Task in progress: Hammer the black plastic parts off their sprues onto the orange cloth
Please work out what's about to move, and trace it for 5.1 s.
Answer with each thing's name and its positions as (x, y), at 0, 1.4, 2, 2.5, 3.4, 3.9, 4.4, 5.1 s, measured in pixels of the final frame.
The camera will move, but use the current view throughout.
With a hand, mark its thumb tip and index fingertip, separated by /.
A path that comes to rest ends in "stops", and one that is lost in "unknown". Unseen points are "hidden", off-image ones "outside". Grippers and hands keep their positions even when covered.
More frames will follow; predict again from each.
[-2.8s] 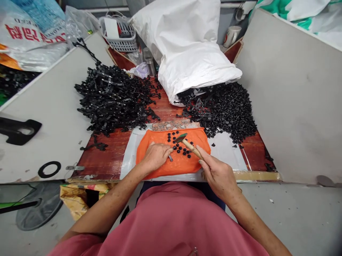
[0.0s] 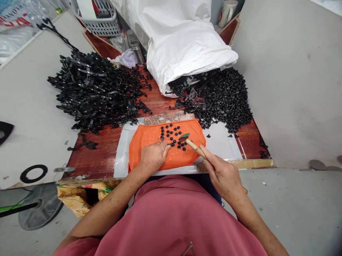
small wooden-handled hammer: (196, 148) (195, 146) (193, 146) (192, 147) (178, 136) (176, 136) (206, 144) (209, 146)
branched black plastic part: (167, 144) (149, 140) (155, 140) (157, 140) (159, 140) (159, 141) (126, 107) hidden
left hand: (169, 146)/(165, 149) (149, 133)/(152, 126) (153, 129)/(155, 131) (154, 129)/(156, 130) (156, 130)/(157, 130) (156, 131)/(157, 130) (119, 90)/(120, 91) (201, 106)/(196, 105)
right hand: (206, 161)/(200, 146) (204, 158)/(198, 145) (201, 158)/(196, 146) (200, 158)/(195, 147) (186, 146)/(180, 133) (183, 147)/(178, 134) (211, 154)/(207, 140) (217, 158)/(211, 145)

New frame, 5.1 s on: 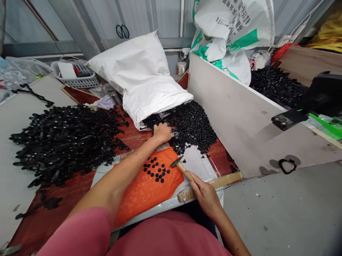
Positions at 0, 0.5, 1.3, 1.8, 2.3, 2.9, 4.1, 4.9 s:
small wooden-handled hammer: (185, 171) (184, 171) (185, 172) (186, 172) (187, 172) (187, 172) (150, 157) (151, 153)
branched black plastic part: hidden hidden hidden (125, 167) (131, 163) (134, 163) (136, 162) (123, 164)
left hand: (174, 134)/(170, 134) (168, 124)/(170, 124) (170, 124)/(169, 122) (128, 162)/(127, 166) (130, 161)/(132, 166) (132, 161)/(134, 165) (133, 161)/(134, 164) (122, 161)/(123, 158)
right hand: (193, 182)/(187, 171) (193, 182)/(187, 172) (193, 182)/(187, 172) (192, 182)/(188, 172) (192, 182)/(189, 172) (192, 183)/(189, 172) (156, 167)/(151, 155) (151, 165)/(150, 161)

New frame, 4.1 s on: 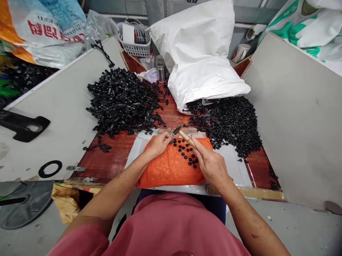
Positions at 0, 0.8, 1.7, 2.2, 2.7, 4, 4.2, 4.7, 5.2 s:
small wooden-handled hammer: (190, 141) (194, 138) (189, 147) (218, 159) (217, 160) (186, 149) (191, 143) (193, 147) (190, 145)
branched black plastic part: (171, 141) (167, 139) (178, 159) (170, 146) stops
left hand: (169, 139)/(169, 141) (168, 136)/(167, 133) (176, 159)/(176, 162) (167, 141)/(165, 149) stops
right hand: (194, 152)/(190, 140) (193, 150)/(190, 145) (182, 159)/(182, 156) (217, 172)/(215, 165) (217, 172)/(215, 165) (195, 159)/(191, 145) (198, 156)/(194, 142) (201, 159)/(196, 145) (197, 158)/(192, 144)

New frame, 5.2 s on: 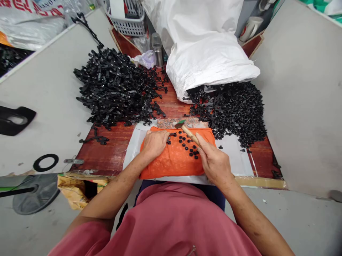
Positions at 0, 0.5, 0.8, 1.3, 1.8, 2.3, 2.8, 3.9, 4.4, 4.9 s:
small wooden-handled hammer: (191, 136) (187, 138) (188, 138) (184, 139) (192, 143) (213, 150) (212, 152) (193, 148) (224, 155) (232, 160)
branched black plastic part: (170, 137) (168, 138) (166, 140) (178, 147) (181, 156) (172, 145) (172, 144) (173, 146) hidden hidden
left hand: (166, 133)/(165, 141) (165, 133)/(166, 136) (163, 140)/(172, 137) (183, 149)/(175, 141) (179, 154)/(185, 146) (173, 138)/(177, 133) (172, 137)/(176, 135) (173, 139)/(175, 137) unknown
right hand: (199, 149)/(194, 135) (194, 148)/(190, 135) (195, 146)/(190, 135) (184, 151)/(185, 152) (186, 157)/(184, 154) (211, 164)/(207, 155) (211, 165)/(208, 156) (202, 160)/(198, 145) (228, 168)/(225, 154) (235, 168)/(227, 156)

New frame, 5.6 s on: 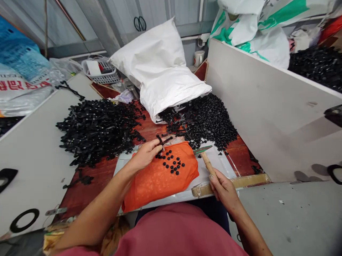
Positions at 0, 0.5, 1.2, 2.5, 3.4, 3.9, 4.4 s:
small wooden-handled hammer: (208, 164) (208, 163) (208, 164) (180, 164) (176, 166) (181, 163) (189, 167)
branched black plastic part: (162, 144) (140, 165) (160, 171) (161, 171) (161, 172) (156, 166) (151, 165)
left hand: (164, 145)/(167, 145) (139, 166)/(143, 171) (159, 164)/(154, 177) (161, 165)/(158, 175) (161, 165)/(158, 175) (156, 167)/(155, 174) (155, 167)/(149, 162)
right hand: (210, 175)/(205, 168) (208, 174)/(205, 168) (208, 175)/(205, 168) (191, 176)/(184, 162) (185, 176)/(178, 163) (182, 174)/(180, 174) (194, 181)/(190, 172)

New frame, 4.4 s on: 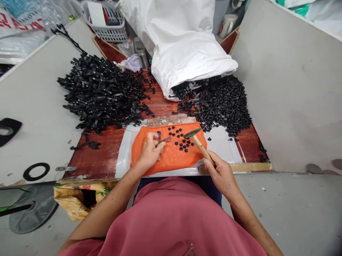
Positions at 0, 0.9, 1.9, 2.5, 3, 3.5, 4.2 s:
small wooden-handled hammer: (200, 146) (201, 152) (201, 153) (203, 152) (190, 148) (190, 147) (202, 147)
branched black plastic part: (161, 139) (170, 142) (170, 143) (170, 143) (169, 142) (165, 150) (156, 133)
left hand: (165, 143)/(159, 137) (169, 143)/(169, 145) (171, 144)/(170, 146) (170, 145)/(170, 147) (171, 145)/(169, 146) (161, 142)/(169, 138) (155, 134)/(158, 123)
right hand: (205, 160)/(200, 152) (206, 164)/(202, 157) (206, 164)/(201, 156) (208, 163)/(204, 153) (200, 159)/(194, 144) (200, 158)/(193, 144) (210, 161)/(206, 147)

